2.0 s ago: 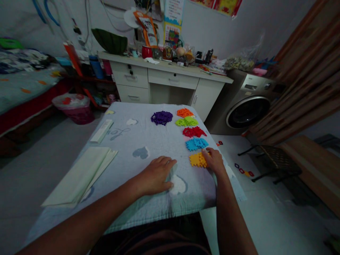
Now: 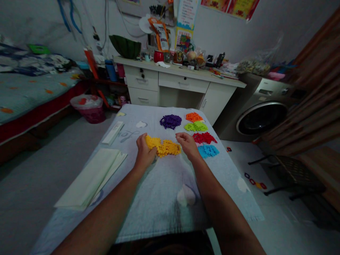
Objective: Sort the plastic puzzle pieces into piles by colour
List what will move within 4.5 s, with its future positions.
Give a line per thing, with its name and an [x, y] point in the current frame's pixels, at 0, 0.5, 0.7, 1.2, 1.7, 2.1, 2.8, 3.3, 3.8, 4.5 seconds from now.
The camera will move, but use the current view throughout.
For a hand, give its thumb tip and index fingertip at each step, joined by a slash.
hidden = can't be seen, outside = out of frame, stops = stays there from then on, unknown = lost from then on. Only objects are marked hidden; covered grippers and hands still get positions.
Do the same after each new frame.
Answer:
bunch of yellow puzzle pieces: [163, 147] [167, 147] [167, 147] [164, 145] [158, 147] [152, 155] [165, 151] stops
bunch of blue puzzle pieces: [208, 151] [204, 151] [202, 152] [186, 151] [177, 144] [154, 142] [162, 145] [161, 144] [167, 150] [172, 159]
bunch of red puzzle pieces: [204, 138] [204, 138] [204, 138] [204, 138] [204, 138] [204, 138] [204, 138] [197, 138] [186, 139] [157, 142]
left hand: [154, 148]/[148, 134] [171, 159]/[170, 147] [168, 157]/[169, 149] [161, 147]/[158, 144] [145, 137]/[148, 138] [140, 138]/[141, 134] [158, 149]/[159, 140] [149, 141]/[149, 136] [167, 156]/[169, 149] [142, 138]/[144, 134]
right hand: [178, 137]/[176, 138] [206, 145]/[212, 144] [198, 150]/[206, 144] [183, 160]/[188, 142] [175, 152]/[177, 134] [155, 140]/[154, 129] [187, 139]/[185, 135] [195, 140]/[202, 134] [185, 143]/[188, 140] [159, 144]/[159, 133]

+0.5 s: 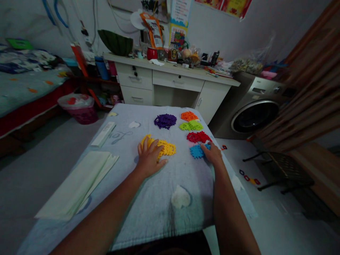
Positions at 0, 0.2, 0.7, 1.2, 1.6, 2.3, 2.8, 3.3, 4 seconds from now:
bunch of yellow puzzle pieces: [161, 147] [162, 148] [158, 146] [152, 147] [146, 156] [159, 152] stops
bunch of blue puzzle pieces: [199, 151] [197, 151] [181, 152] [172, 144] [147, 143] [156, 146] [155, 145] [161, 150] [166, 159]
bunch of red puzzle pieces: [198, 137] [198, 137] [198, 137] [198, 137] [198, 137] [198, 137] [193, 137] [181, 139] [150, 142]
left hand: [165, 160]/[164, 148] [162, 158]/[163, 150] [155, 148]/[152, 145] [138, 138]/[141, 139] [132, 139]/[134, 134] [152, 150]/[152, 140] [142, 142]/[142, 137] [161, 157]/[163, 150] [135, 139]/[136, 135]
right hand: [201, 144]/[207, 143] [193, 150]/[201, 143] [178, 161]/[183, 142] [170, 152]/[171, 134] [148, 141]/[147, 130] [182, 139]/[180, 135] [190, 139]/[197, 133] [179, 143]/[183, 139] [152, 145]/[153, 134]

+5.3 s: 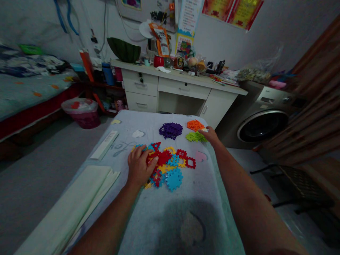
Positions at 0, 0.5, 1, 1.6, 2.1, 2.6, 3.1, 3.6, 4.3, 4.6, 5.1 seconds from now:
bunch of green puzzle pieces: [195, 137] [193, 139] [191, 146] [187, 154] [189, 154] [191, 150] [159, 157] [150, 171] [156, 164] [167, 162] [163, 159]
left hand: [155, 157]/[153, 152] [154, 156]/[153, 156] [157, 159]/[155, 154] [171, 174]/[169, 150] [184, 166]/[180, 141] [186, 159]/[190, 144] [160, 160]/[163, 142] [151, 171]/[152, 156] [146, 161]/[150, 147] [149, 150]/[146, 139] [148, 144]/[145, 133]
right hand: [199, 130]/[205, 128] [193, 143]/[196, 136] [187, 139]/[190, 134] [188, 149]/[185, 140] [191, 168]/[193, 143] [189, 158]/[185, 143] [159, 163]/[160, 139] [162, 171]/[158, 154] [166, 166]/[162, 158] [176, 148]/[176, 149] [169, 125]/[176, 122]

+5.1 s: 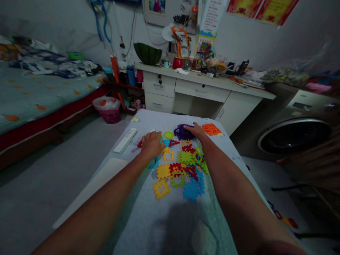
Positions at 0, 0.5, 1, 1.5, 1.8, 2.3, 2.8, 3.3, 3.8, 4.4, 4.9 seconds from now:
bunch of purple puzzle pieces: [184, 132] [178, 138] [172, 154] [171, 152] [171, 153] [175, 157] [175, 155] [180, 154] [171, 156] [177, 155] [177, 154]
left hand: [163, 144]/[161, 133] [172, 151]/[170, 133] [155, 158]/[161, 144] [165, 164]/[163, 149] [154, 156]/[158, 148] [170, 167]/[170, 152] [153, 156]/[157, 145] [173, 164]/[177, 146] [155, 152]/[151, 145] [167, 151]/[171, 141] [163, 163]/[157, 147]
right hand: [184, 127]/[191, 124] [177, 142]/[179, 132] [174, 129]/[179, 123] [174, 137]/[177, 133] [179, 142]/[180, 138] [181, 171]/[182, 144] [193, 158]/[195, 143] [184, 177]/[185, 150] [186, 160]/[183, 141] [190, 133]/[189, 130] [204, 129]/[216, 122]

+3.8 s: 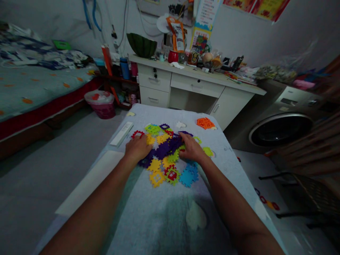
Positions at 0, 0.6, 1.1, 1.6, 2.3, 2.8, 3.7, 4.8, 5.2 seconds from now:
bunch of orange puzzle pieces: [206, 123] [206, 123] [203, 121] [201, 121] [195, 126] [170, 144] [170, 144] [171, 147] [172, 147]
left hand: [151, 144]/[147, 138] [163, 144]/[167, 134] [159, 154]/[154, 140] [162, 152]/[158, 140] [162, 151]/[158, 139] [166, 155]/[161, 138] [164, 154]/[161, 140] [168, 161]/[166, 139] [169, 158]/[167, 138]
right hand: [181, 152]/[178, 134] [185, 126]/[184, 123] [198, 123]/[210, 116] [197, 124]/[204, 118] [190, 131]/[193, 120] [190, 123]/[194, 118] [199, 123]/[205, 118] [176, 140]/[181, 132] [177, 140]/[178, 134]

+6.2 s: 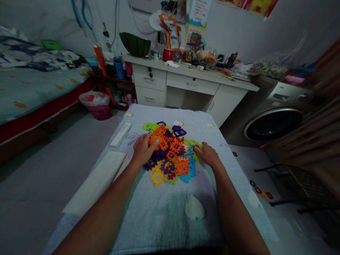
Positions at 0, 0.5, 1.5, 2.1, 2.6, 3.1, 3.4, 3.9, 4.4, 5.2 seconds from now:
bunch of orange puzzle pieces: [167, 143] [162, 139] [166, 138] [160, 140] [160, 140] [160, 140] [160, 140] [160, 140] [160, 140] [168, 133]
handful of mixed-colour puzzle pieces: hidden hidden hidden [174, 170] [174, 170] [174, 170] [176, 171] [177, 163] [173, 139] hidden
left hand: [156, 140]/[154, 134] [165, 150]/[155, 131] [160, 139]/[162, 135] [154, 192]/[155, 156] [161, 183]/[159, 155] [159, 187]/[159, 155] [164, 179]/[162, 156] [166, 176]/[169, 155] [168, 146]/[165, 135] [161, 126]/[153, 122]
right hand: [194, 148]/[201, 145] [176, 147]/[187, 134] [185, 146]/[185, 135] [175, 145]/[174, 139] [191, 137]/[190, 138] [193, 175]/[196, 154] [182, 185]/[186, 157] [184, 170]/[183, 154] [176, 146]/[179, 131] [187, 136]/[190, 132]

